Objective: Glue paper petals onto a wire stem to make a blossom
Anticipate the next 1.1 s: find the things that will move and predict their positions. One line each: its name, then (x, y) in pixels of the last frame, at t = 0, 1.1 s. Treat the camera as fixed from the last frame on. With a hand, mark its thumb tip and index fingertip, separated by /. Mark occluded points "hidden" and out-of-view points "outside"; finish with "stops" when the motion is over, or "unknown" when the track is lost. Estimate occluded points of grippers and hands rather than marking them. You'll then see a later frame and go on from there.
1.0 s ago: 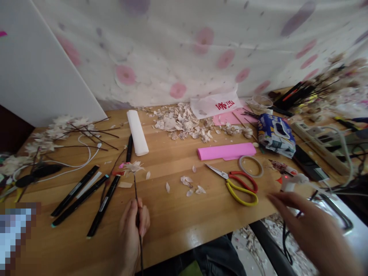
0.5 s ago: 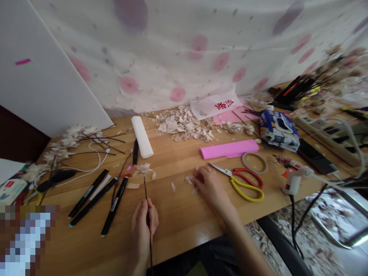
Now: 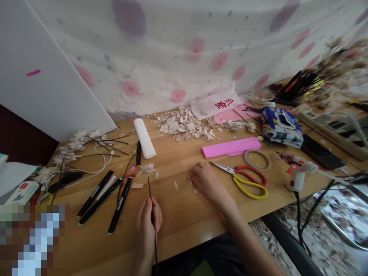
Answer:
right hand: (191, 177)/(191, 180) (202, 173)/(199, 172)

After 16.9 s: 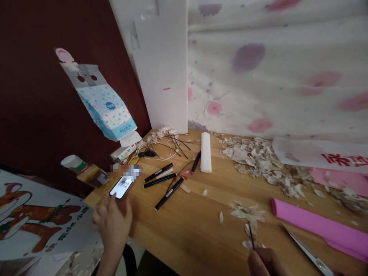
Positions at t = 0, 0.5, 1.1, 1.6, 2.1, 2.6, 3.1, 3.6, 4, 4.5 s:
wire stem with white paper blossom: hidden hidden (249, 235) (253, 233) (272, 259) (269, 265) (266, 262) (269, 267) (268, 268) (282, 268)
left hand: (128, 196)/(119, 190) (129, 189)/(118, 185) (251, 242)/(258, 248) (259, 223)/(262, 235) (256, 253)/(252, 224) outside/(266, 231) (265, 271)/(255, 227) (259, 268)/(256, 230) (261, 270)/(255, 229) (236, 254)/(258, 252)

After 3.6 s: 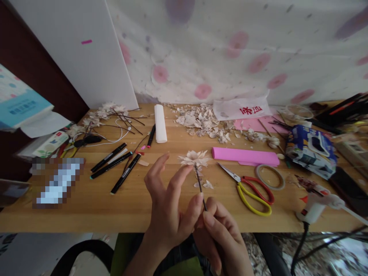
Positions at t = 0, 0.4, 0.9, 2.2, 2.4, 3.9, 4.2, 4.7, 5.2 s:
wire stem with white paper blossom: (201, 189) (200, 190) (208, 185) (233, 202) (232, 199) (222, 188) (223, 188) (218, 187) (214, 191)
left hand: (194, 192)/(191, 167) (195, 193)/(190, 167) (179, 191)/(192, 182) (192, 200)/(202, 206) (192, 199)/(201, 206) (190, 190)/(195, 198) (193, 190)/(198, 199) (190, 190)/(199, 191) (187, 191)/(194, 199)
right hand: (206, 210)/(204, 231) (206, 212)/(202, 232) (214, 193)/(210, 206) (202, 204)/(200, 208) (208, 200)/(206, 204) (198, 190)/(195, 195) (199, 190)/(197, 190) (201, 192)/(195, 197) (199, 198)/(195, 203)

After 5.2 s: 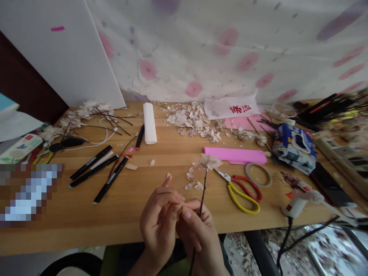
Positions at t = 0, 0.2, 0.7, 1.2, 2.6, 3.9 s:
wire stem with white paper blossom: (203, 197) (211, 191) (201, 192) (189, 186) (143, 170) (138, 175)
left hand: (175, 200)/(182, 207) (153, 186)/(163, 209) (185, 189)/(186, 185) (196, 192)/(196, 201) (148, 171)/(147, 171) (137, 176)/(138, 180)
right hand: (188, 206)/(184, 211) (195, 195)/(188, 202) (185, 197)/(177, 212) (171, 212)/(175, 232) unknown

